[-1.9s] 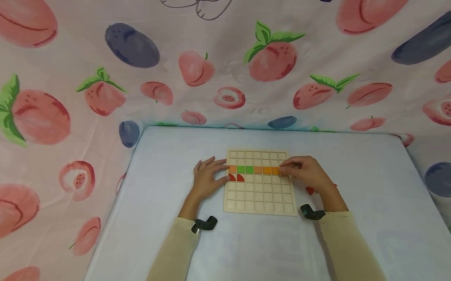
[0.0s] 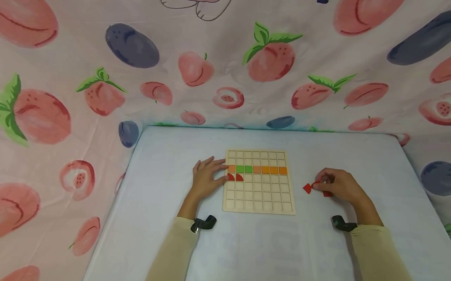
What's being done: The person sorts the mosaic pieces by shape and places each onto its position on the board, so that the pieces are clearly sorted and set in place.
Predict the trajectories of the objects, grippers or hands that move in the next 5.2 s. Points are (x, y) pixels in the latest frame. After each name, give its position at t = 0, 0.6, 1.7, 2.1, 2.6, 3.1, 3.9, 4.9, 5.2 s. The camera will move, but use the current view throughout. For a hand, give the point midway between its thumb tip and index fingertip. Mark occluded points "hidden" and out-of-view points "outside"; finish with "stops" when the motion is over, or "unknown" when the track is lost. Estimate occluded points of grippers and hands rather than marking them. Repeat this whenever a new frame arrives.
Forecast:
red quarter-circle mosaic piece: (315, 185) (302, 175) (269, 170) (261, 169) (253, 169) (250, 174) (248, 176) stops
right hand: (315, 183) (300, 173) (267, 169) (260, 170) (250, 172) (248, 170) (248, 175) stops

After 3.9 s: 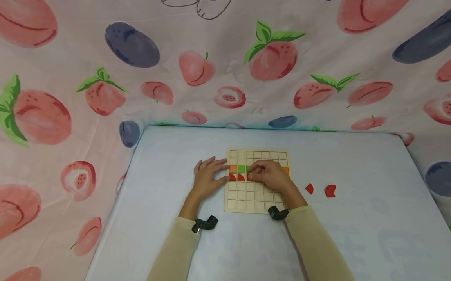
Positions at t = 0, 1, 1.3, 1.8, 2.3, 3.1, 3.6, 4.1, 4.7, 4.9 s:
red quarter-circle mosaic piece: (309, 189) (309, 189) (309, 189) (309, 189) (309, 189) (309, 189) (309, 187) (308, 184) (304, 181) (301, 180)
right hand: (249, 175) (250, 177) (251, 176) (252, 178) (271, 173) (308, 182) (309, 188) (308, 185) (304, 180) (302, 179)

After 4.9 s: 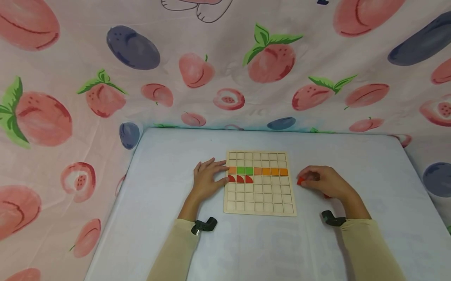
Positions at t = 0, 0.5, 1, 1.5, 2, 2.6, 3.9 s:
red quarter-circle mosaic piece: (300, 181) (291, 179) (278, 176) (267, 177) (259, 177) stops
right hand: (301, 180) (290, 177) (278, 175) (268, 176) (260, 176) stops

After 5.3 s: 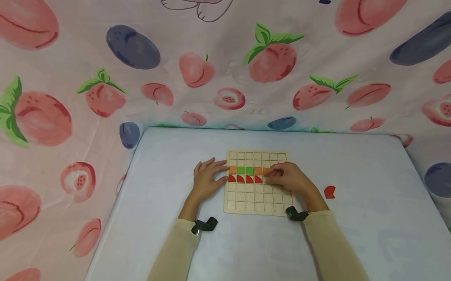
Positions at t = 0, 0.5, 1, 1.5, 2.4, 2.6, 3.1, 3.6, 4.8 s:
red quarter-circle mosaic piece: (329, 194) (329, 194) (329, 194) (329, 193) (320, 181) (318, 180) (318, 181) (318, 181) (289, 176)
right hand: (267, 178) (291, 177) (314, 181) (327, 187) (323, 183) (320, 182) (319, 183) (319, 183) (290, 174)

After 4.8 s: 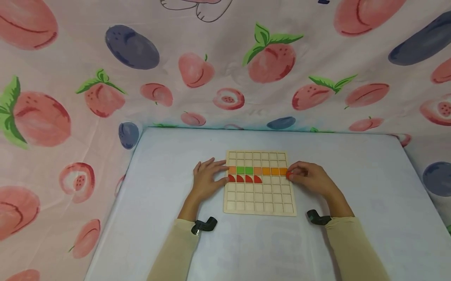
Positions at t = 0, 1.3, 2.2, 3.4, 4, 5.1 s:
red quarter-circle mosaic piece: (288, 176) (268, 177) stops
right hand: (289, 174) (270, 176) (268, 177) (269, 180) (273, 180) (327, 186)

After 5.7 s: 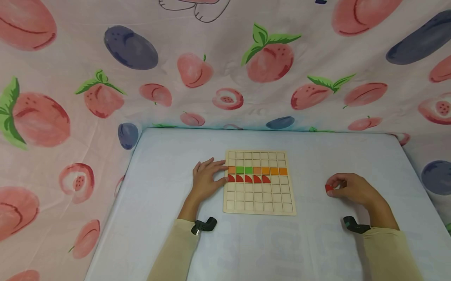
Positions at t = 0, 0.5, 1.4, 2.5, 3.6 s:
red quarter-circle mosaic piece: (329, 188) (322, 186) (295, 180) (276, 179) hidden
right hand: (327, 190) (319, 188) (296, 180) (278, 178) unknown

